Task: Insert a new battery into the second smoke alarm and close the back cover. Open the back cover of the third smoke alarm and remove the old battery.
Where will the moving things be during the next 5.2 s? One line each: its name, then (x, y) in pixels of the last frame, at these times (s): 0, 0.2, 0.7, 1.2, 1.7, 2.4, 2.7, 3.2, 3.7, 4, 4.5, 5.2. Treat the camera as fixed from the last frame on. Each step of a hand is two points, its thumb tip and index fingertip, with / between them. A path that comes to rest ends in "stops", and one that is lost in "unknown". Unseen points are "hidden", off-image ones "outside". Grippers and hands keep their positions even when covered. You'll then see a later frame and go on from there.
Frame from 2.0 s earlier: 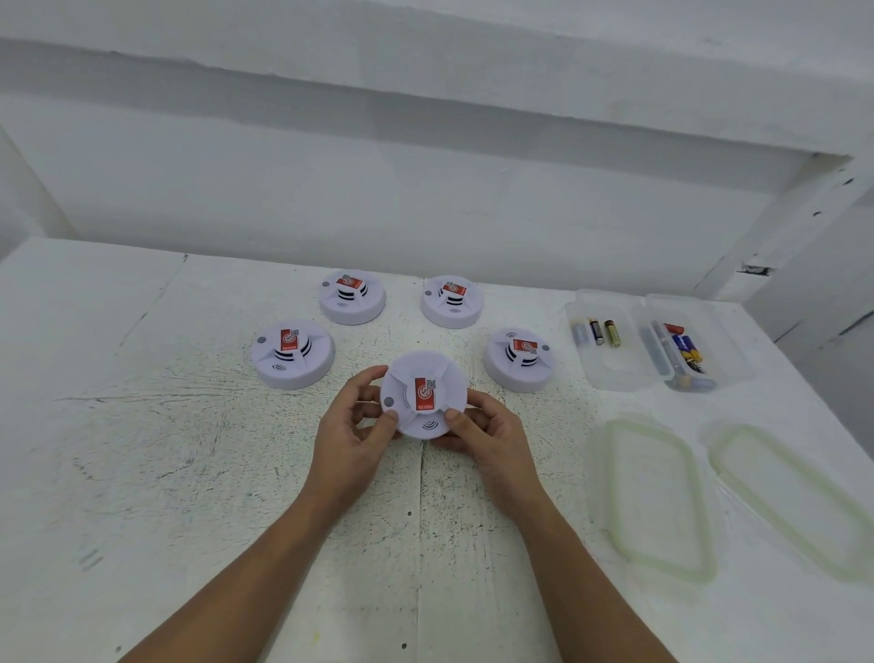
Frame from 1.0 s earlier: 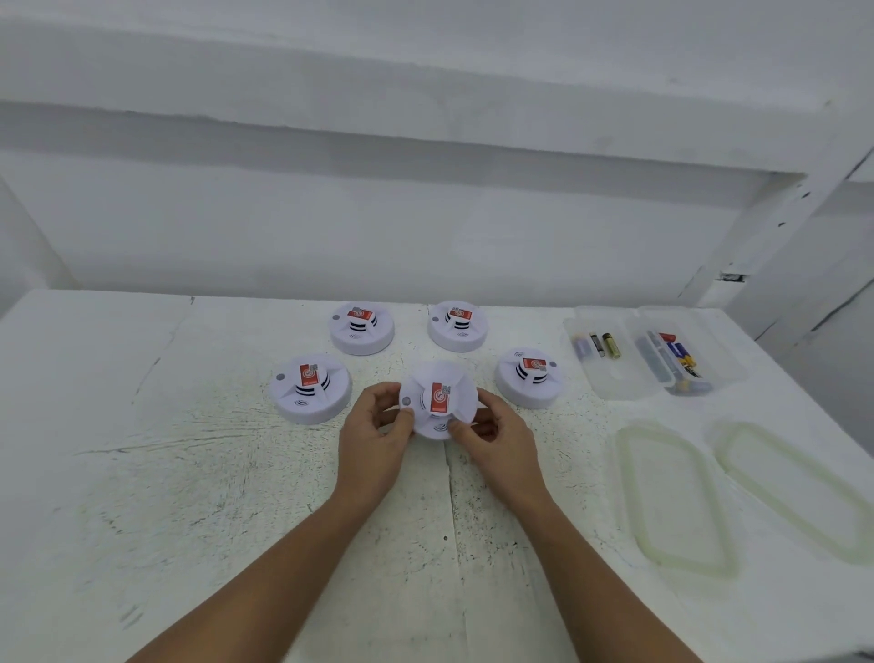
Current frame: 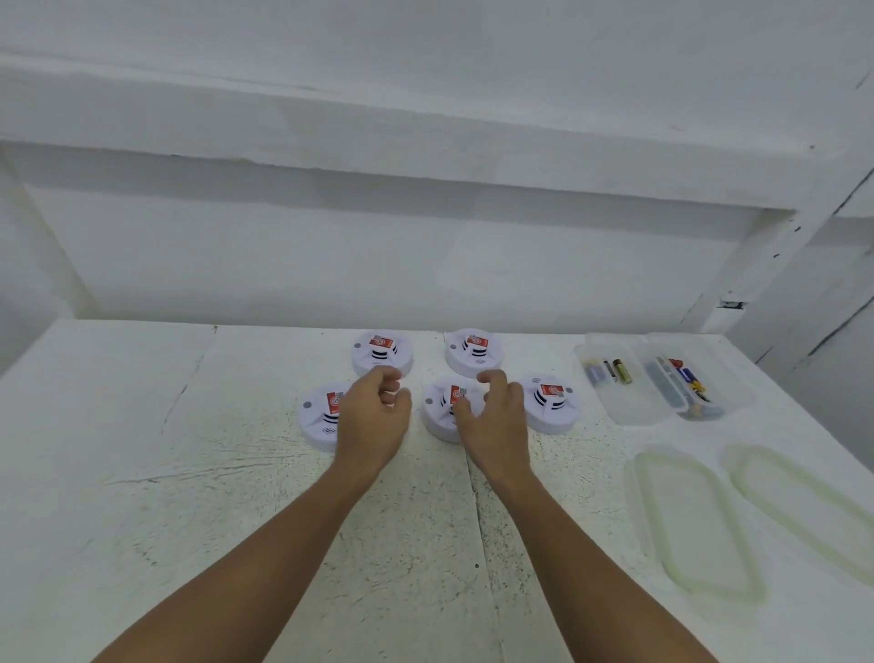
white smoke alarm with red sticker: (328, 416) (344, 413) (339, 412) (444, 450) (506, 490) (501, 510) stops
white plastic back cover: hidden hidden hidden hidden (514, 477) (517, 504) (517, 505) (511, 504) (513, 505) (517, 505) (560, 461) (562, 470)
left hand: (403, 388)/(398, 372) (335, 393)/(321, 375) (330, 406)/(316, 403) (439, 466)/(414, 420) (496, 510)/(489, 468) (545, 592)/(493, 483) (551, 575)/(494, 476) (542, 562)/(492, 470) (539, 567)/(491, 470) (539, 567)/(493, 474) (542, 570)/(493, 472) (541, 575)/(494, 474)
right hand: (461, 394)/(477, 375) (406, 403)/(405, 399) (364, 421)/(355, 401) (480, 442)/(479, 444) (548, 499)/(552, 501) (523, 532)/(517, 513) (519, 522)/(510, 503) (518, 518)/(497, 483) (520, 524)/(517, 511) (518, 531)/(521, 517) (549, 453)/(565, 443) (571, 466)/(552, 447)

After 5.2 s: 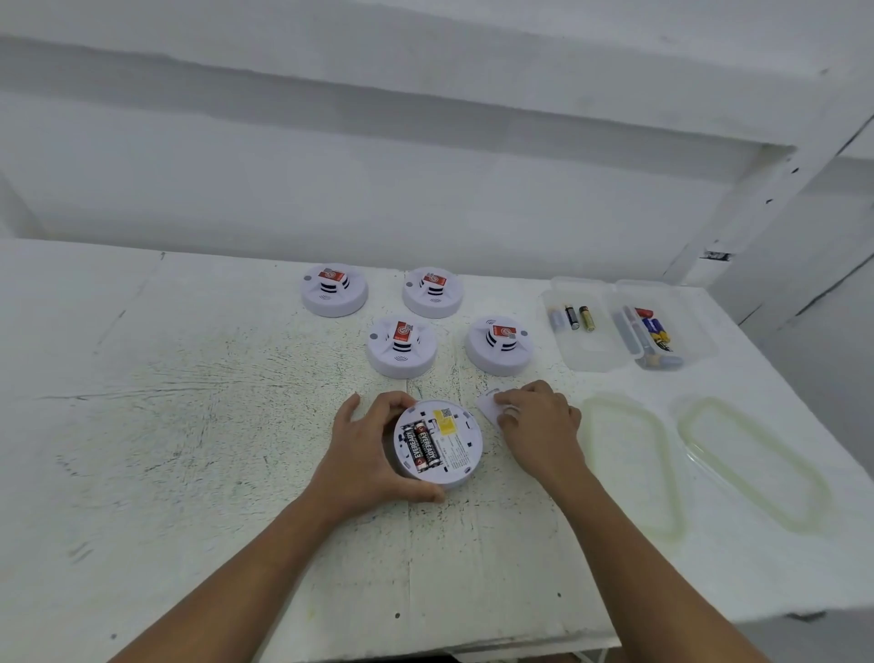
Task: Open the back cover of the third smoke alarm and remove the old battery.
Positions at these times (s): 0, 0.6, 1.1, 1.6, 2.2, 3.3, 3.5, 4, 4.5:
black AA battery: (426, 443) (426, 443) (424, 446) (424, 443) (568, 295) (580, 315) stops
right hand: (510, 406)/(495, 387) (427, 417)/(422, 421) (421, 416)/(418, 414) (417, 423)/(424, 419) (581, 286)/(587, 288) (616, 297)/(599, 292) (614, 302)/(602, 296) (433, 453)/(417, 447) (441, 447)/(438, 455)

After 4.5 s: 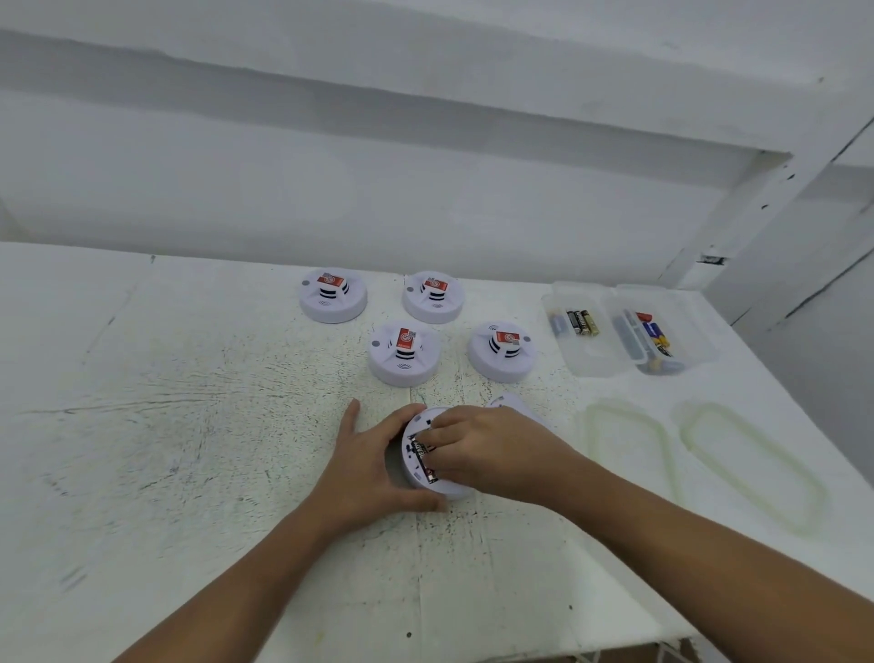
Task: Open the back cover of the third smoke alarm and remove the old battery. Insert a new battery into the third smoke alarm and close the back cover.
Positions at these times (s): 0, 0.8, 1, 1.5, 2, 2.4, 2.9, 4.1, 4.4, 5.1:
white smoke alarm with red sticker: (441, 451) (439, 452) (441, 451) hidden hidden hidden (459, 440) (471, 436) (474, 435) (464, 436)
black AA battery: (423, 461) (427, 461) (425, 453) (508, 348) (542, 333) (564, 324) (586, 314) stops
right hand: (449, 459)/(446, 467) (443, 473)/(436, 472) (437, 460)/(438, 464) (520, 357)/(515, 347) (613, 305)/(612, 311) (600, 313)/(597, 318) (609, 308)/(597, 305) (661, 346)/(663, 343) (667, 342)/(648, 347) (677, 298)/(674, 287)

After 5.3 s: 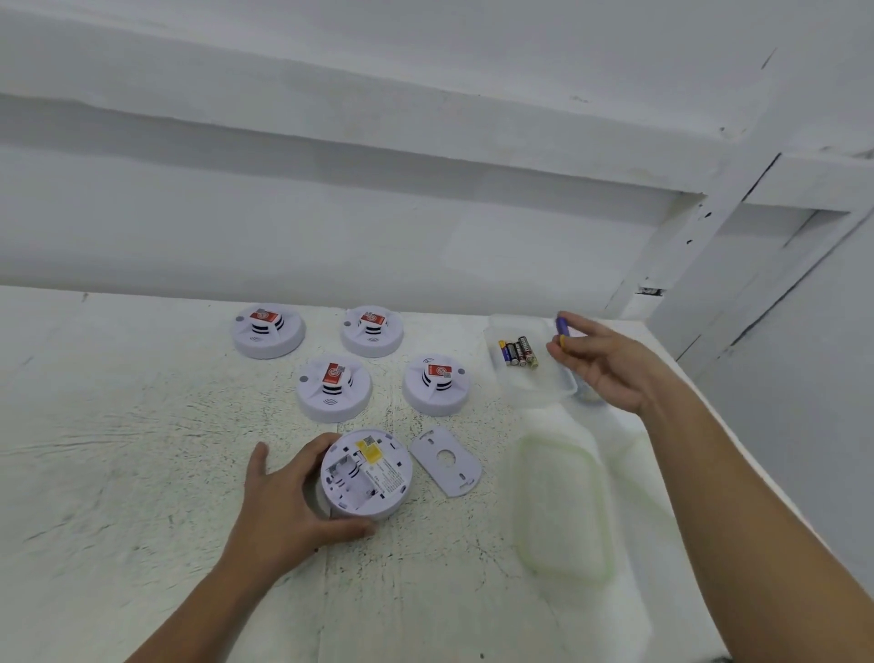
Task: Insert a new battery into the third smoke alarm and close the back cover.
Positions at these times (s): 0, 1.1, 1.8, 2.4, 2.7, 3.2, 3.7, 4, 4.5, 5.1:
white smoke alarm with red sticker: (366, 474) (355, 474) (354, 473) (355, 471) (356, 471) (354, 472) (381, 477) (392, 476) stops
blue and yellow AA battery: (563, 329) (345, 489) (342, 485) (341, 484) (341, 485) (341, 485) (362, 491) (374, 489) stops
left hand: (381, 540)/(348, 440) (368, 519)/(346, 435) (355, 519)/(344, 428) (356, 513)/(344, 426) (357, 512)/(345, 427) (356, 513)/(343, 424) (381, 524)/(360, 434) (403, 529)/(373, 433) (410, 521)/(369, 430) (411, 522)/(376, 431)
right hand: (561, 342)/(556, 318) (350, 499)/(342, 486) (353, 496)/(341, 478) (353, 497)/(344, 486) (355, 497)/(341, 486) (354, 497)/(338, 483) (414, 433)/(405, 429) (569, 322)/(561, 326) (587, 375)/(579, 366) (580, 321)/(581, 310)

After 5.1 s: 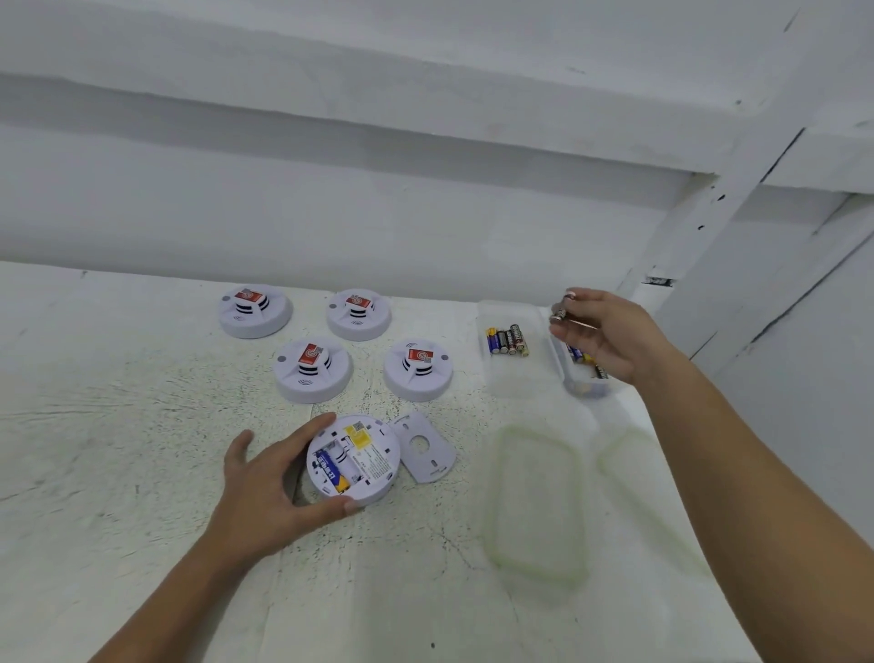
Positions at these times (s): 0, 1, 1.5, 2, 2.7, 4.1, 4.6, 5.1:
white smoke alarm with red sticker: (352, 459) (338, 480) (336, 481) (333, 474) (334, 472) (340, 478) stops
white plastic back cover: (422, 446) (422, 446) (422, 446) (422, 446) (422, 446) (416, 438) (368, 463) (355, 472)
blue and yellow AA battery: (332, 470) (319, 484) (317, 484) (314, 482) (317, 481) (315, 485) (314, 483) hidden
black and red AA battery: (560, 310) (334, 477) (332, 476) (338, 478) (342, 479) (328, 479) (332, 497) hidden
left hand: (361, 505)/(338, 412) (349, 533)/(337, 420) (345, 519)/(334, 426) (343, 518)/(337, 427) (350, 515)/(338, 434) (343, 529)/(338, 420) (336, 540)/(341, 429) (341, 542)/(342, 428)
right hand: (562, 306)/(565, 295) (323, 461)/(331, 452) (321, 476)/(329, 456) (328, 459)/(338, 447) (330, 449)/(353, 426) (404, 454)/(417, 455) (365, 494)/(362, 474) (360, 496)/(350, 479)

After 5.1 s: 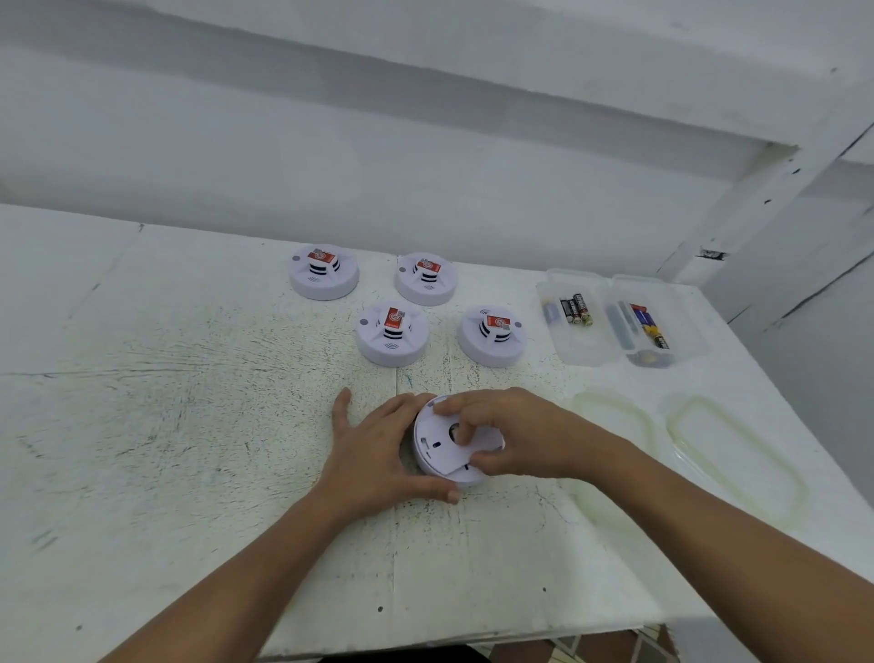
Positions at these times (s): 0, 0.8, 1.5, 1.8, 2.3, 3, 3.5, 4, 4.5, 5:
white smoke alarm with red sticker: (455, 440) (451, 438) (453, 437) (453, 439) (457, 438) (470, 368) (460, 376) (462, 382) stops
left hand: (472, 497)/(447, 391) (469, 497)/(444, 389) (472, 496)/(445, 396) (473, 496)/(448, 398) (473, 495)/(442, 396) (442, 378)/(451, 354) (429, 388)/(435, 365) (428, 391)/(435, 369) stops
right hand: (473, 455)/(461, 440) (457, 456)/(426, 431) (456, 455)/(429, 428) (453, 456)/(427, 424) (490, 473)/(453, 401) (494, 365)/(476, 345) (488, 368)/(471, 349) (489, 373)/(478, 357) (489, 376)/(473, 367) (490, 378)/(475, 369)

